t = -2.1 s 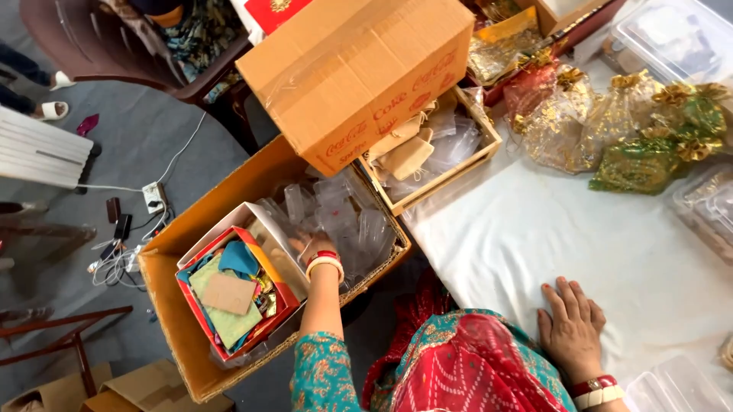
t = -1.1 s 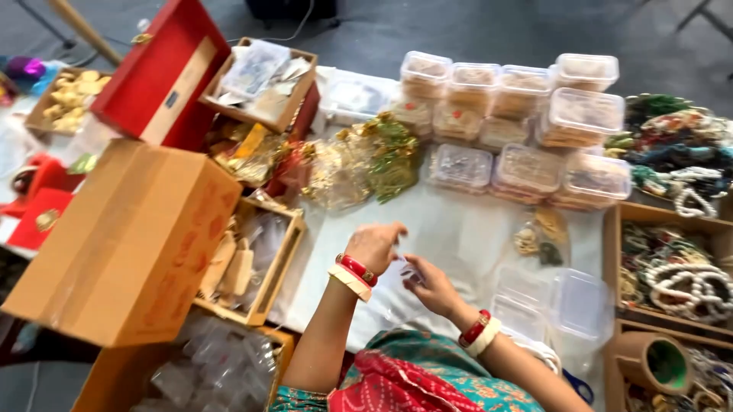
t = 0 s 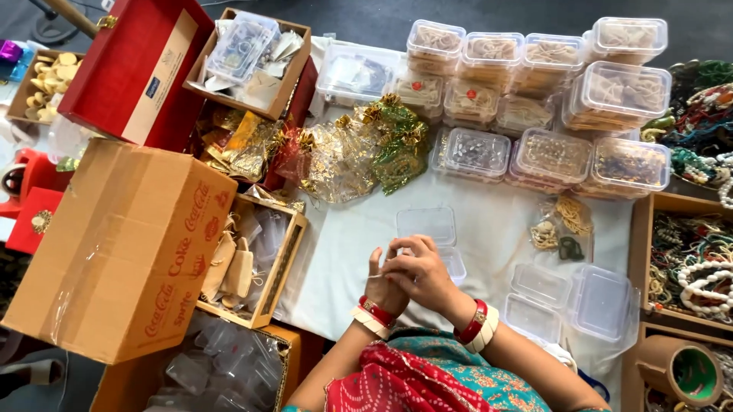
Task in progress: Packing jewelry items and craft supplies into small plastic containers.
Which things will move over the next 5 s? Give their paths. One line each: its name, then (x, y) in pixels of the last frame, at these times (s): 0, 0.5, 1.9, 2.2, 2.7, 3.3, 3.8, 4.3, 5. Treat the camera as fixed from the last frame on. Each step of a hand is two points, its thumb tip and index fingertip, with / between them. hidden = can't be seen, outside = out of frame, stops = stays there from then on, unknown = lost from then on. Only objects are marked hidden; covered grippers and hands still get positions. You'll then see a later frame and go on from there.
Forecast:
small clear hinged plastic container: (433, 244) (433, 244) (433, 244) (433, 244) (433, 244) (429, 267) (428, 254) (413, 242) (437, 262)
green and gold drawstring pouch: (400, 160) (400, 160) (439, 199) (500, 213) (519, 251) stops
light green and gold drawstring pouch: (408, 130) (408, 130) (414, 185) (438, 174) stops
white wiping cloth: (554, 357) (554, 357) (554, 357) (554, 357) (554, 357) (472, 311) (466, 300) (457, 292) (456, 297)
left hand: (411, 269)/(415, 252) (419, 300)/(416, 273) (410, 314)/(402, 280) (418, 312)/(405, 300) (426, 307)/(409, 293) (425, 310)/(404, 286) (416, 306)/(403, 271) (427, 302)/(417, 281) (430, 304)/(409, 293)
right hand: (392, 276)/(387, 267) (382, 200)/(377, 195) (451, 194)/(459, 183) (513, 205)/(522, 202) (529, 301)/(524, 292) (482, 314)/(476, 302) (418, 306)/(414, 294) (408, 297)/(402, 281) (457, 302)/(455, 299)

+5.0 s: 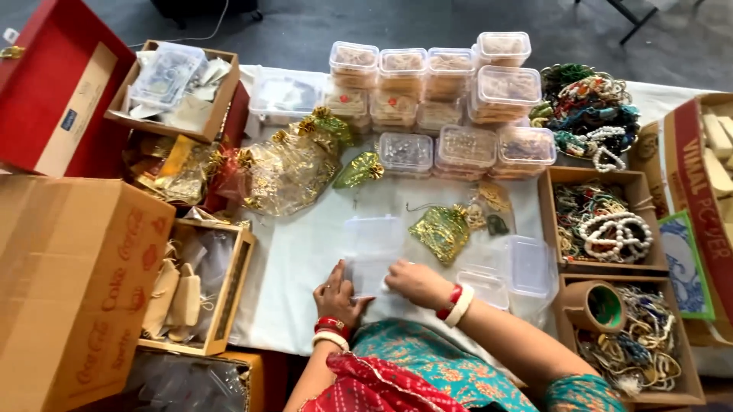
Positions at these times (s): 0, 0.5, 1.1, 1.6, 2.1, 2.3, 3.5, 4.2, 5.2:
small clear hinged plastic container: (373, 256) (367, 264) (374, 258) (360, 253) (351, 259) (354, 259) (389, 226) (396, 244) (396, 244)
green and gold drawstring pouch: (442, 231) (442, 231) (442, 231) (442, 231) (442, 231) (442, 231) (442, 231) (435, 233) (394, 260)
white wiping cloth: (392, 282) (358, 234) (393, 253) (380, 281) (366, 229) (380, 225) (475, 306) (534, 286) (534, 286)
left hand: (371, 297)/(350, 290) (368, 297)/(348, 289) (370, 297)/(351, 293) (339, 250)/(351, 248) (328, 261)/(340, 257) (327, 263)/(346, 255) (384, 265)/(397, 257) (388, 281)/(389, 270) (377, 266)/(378, 263)
right hand: (396, 291)/(394, 287) (364, 255)/(351, 237) (397, 248)/(393, 246) (375, 272)/(371, 261) (360, 242)/(356, 223) (374, 238)/(370, 228) (443, 313)/(439, 300) (448, 235)/(461, 234) (406, 263)/(407, 233)

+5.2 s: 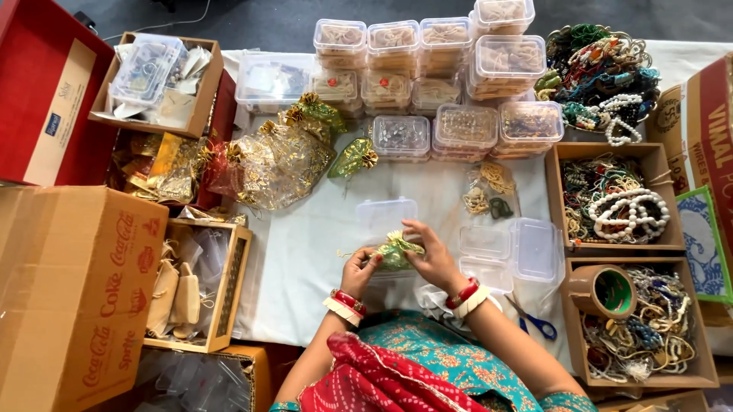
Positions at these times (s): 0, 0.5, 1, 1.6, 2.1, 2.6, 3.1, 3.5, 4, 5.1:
small clear hinged plastic container: (387, 232) (387, 232) (387, 232) (398, 242) (405, 259) (408, 259) (395, 251) (393, 250) (395, 256) (392, 267)
green and gold drawstring pouch: (394, 251) (389, 264) (388, 267) (395, 262) (394, 281) (396, 285) (390, 269) stops
left hand: (379, 256)/(381, 253) (371, 252)/(356, 242) (378, 262)/(375, 252) (390, 277)/(381, 247) (394, 290)/(388, 267) (391, 276)/(386, 267) (355, 247)/(354, 233) (360, 255)/(355, 252) (414, 288)/(419, 281) (387, 284)/(387, 270)
right hand: (406, 254)/(404, 222) (407, 276)/(402, 259) (396, 269)/(397, 254) (407, 269)/(405, 246) (404, 285)/(409, 273) (405, 295)/(413, 281) (407, 267)/(412, 249) (415, 246)/(427, 218) (422, 250)/(422, 227) (420, 273)/(417, 247)

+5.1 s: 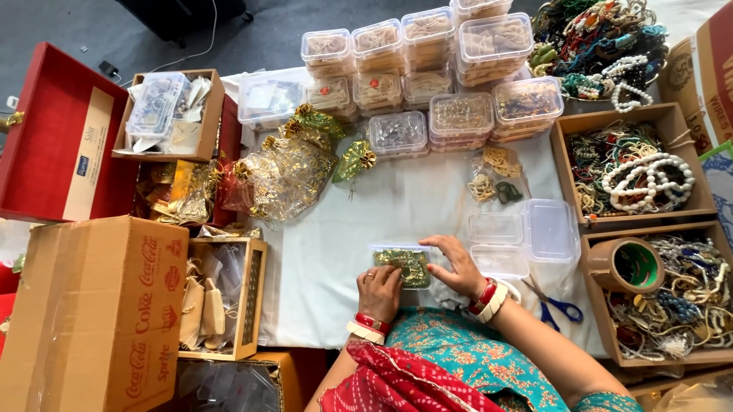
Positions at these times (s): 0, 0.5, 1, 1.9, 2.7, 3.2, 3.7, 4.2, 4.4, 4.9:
small clear hinged plastic container: (400, 264) (400, 264) (401, 262) (398, 202) (380, 125) (397, 123) stops
green and gold drawstring pouch: (402, 268) (401, 265) (401, 263) (397, 203) (380, 127) (397, 123) stops
light green and gold drawstring pouch: (355, 160) (355, 160) (355, 160) (355, 160) (355, 160) (338, 183) (288, 218) (287, 209) stops
larger clear hinged plastic container: (551, 231) (551, 231) (551, 231) (551, 231) (551, 231) (551, 231) (551, 231) (551, 231) (546, 225) (545, 214)
left hand: (400, 282)/(399, 269) (381, 310)/(386, 300) (388, 286)/(384, 276) (360, 253)/(348, 247) (365, 256)/(350, 251) (364, 252)/(349, 248) (361, 251)/(335, 238) (360, 249)/(340, 237) stops
right hand: (430, 268)/(423, 243) (441, 282)/(421, 271) (423, 290)/(423, 271) (423, 225)/(419, 197) (409, 150)/(403, 116) (343, 181)/(344, 179) (295, 211)/(288, 205) (397, 235)/(392, 219) (502, 234)/(526, 211) (549, 229)/(568, 211)

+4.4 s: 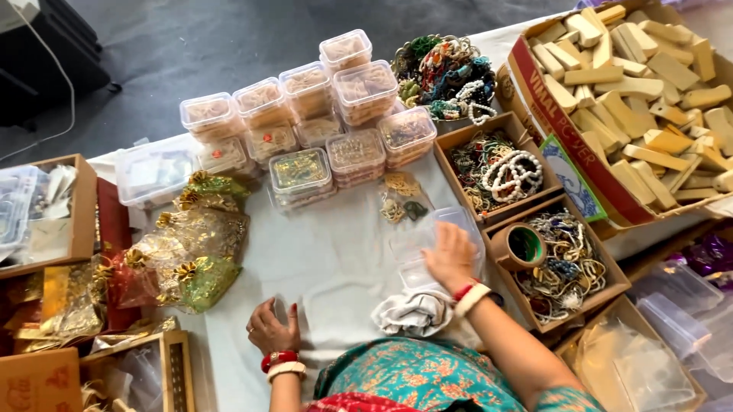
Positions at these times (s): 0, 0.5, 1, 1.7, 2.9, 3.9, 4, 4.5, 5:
white wiping cloth: (413, 314) (413, 314) (413, 314) (413, 314) (413, 314) (387, 325) (376, 298) (391, 298) (382, 291)
larger clear hinged plastic container: (455, 232) (451, 224) (321, 318) (310, 316) (312, 317) (311, 298) (313, 295) (310, 283) (315, 285)
left hand: (293, 305)/(271, 300) (292, 307)/(272, 302) (299, 299)/(292, 287) (285, 317)/(288, 315) (288, 316)/(289, 315) (280, 298)/(291, 295) (289, 291)/(296, 291) (289, 289)/(297, 287) (294, 291)/(299, 289)
right hand: (422, 251)/(435, 225) (457, 236)/(467, 217) (346, 289)/(329, 279) (329, 191)/(316, 163) (351, 181)/(342, 164) (361, 312)/(358, 300) (344, 284)/(347, 273) (326, 332)/(315, 329) (337, 306)/(333, 300)

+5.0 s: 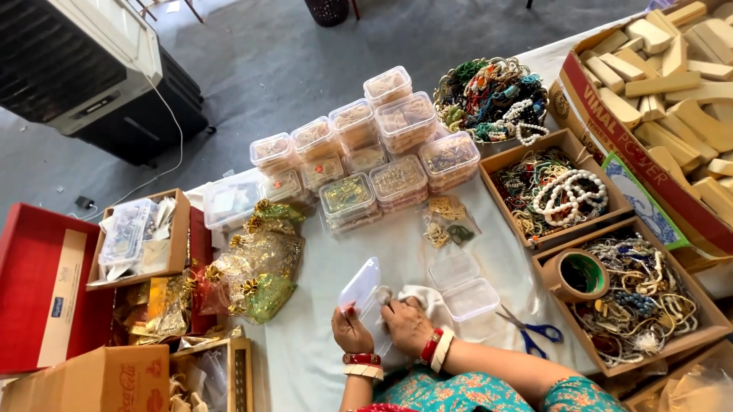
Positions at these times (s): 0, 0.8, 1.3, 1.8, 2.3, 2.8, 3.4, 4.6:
white wiping cloth: (415, 309) (414, 312) (397, 320) (403, 308) (400, 315) (398, 303) (409, 262) (375, 305)
larger clear hinged plastic container: (369, 300) (364, 302) (351, 299) (344, 310) (373, 293) (379, 309) (369, 296) (367, 330)
left hand: (350, 304)/(355, 302) (343, 302)/(352, 302) (334, 302)/(314, 306) (371, 323)/(358, 311) (348, 305)/(367, 288) (353, 302)/(362, 304) (332, 306)/(351, 294) (340, 313)/(357, 284)
right hand: (389, 322)/(386, 316) (385, 330)/(387, 321) (405, 310)/(395, 305) (416, 288)/(405, 283) (364, 329)/(350, 306) (401, 264)/(393, 279) (414, 266)/(408, 263) (359, 301)/(348, 279)

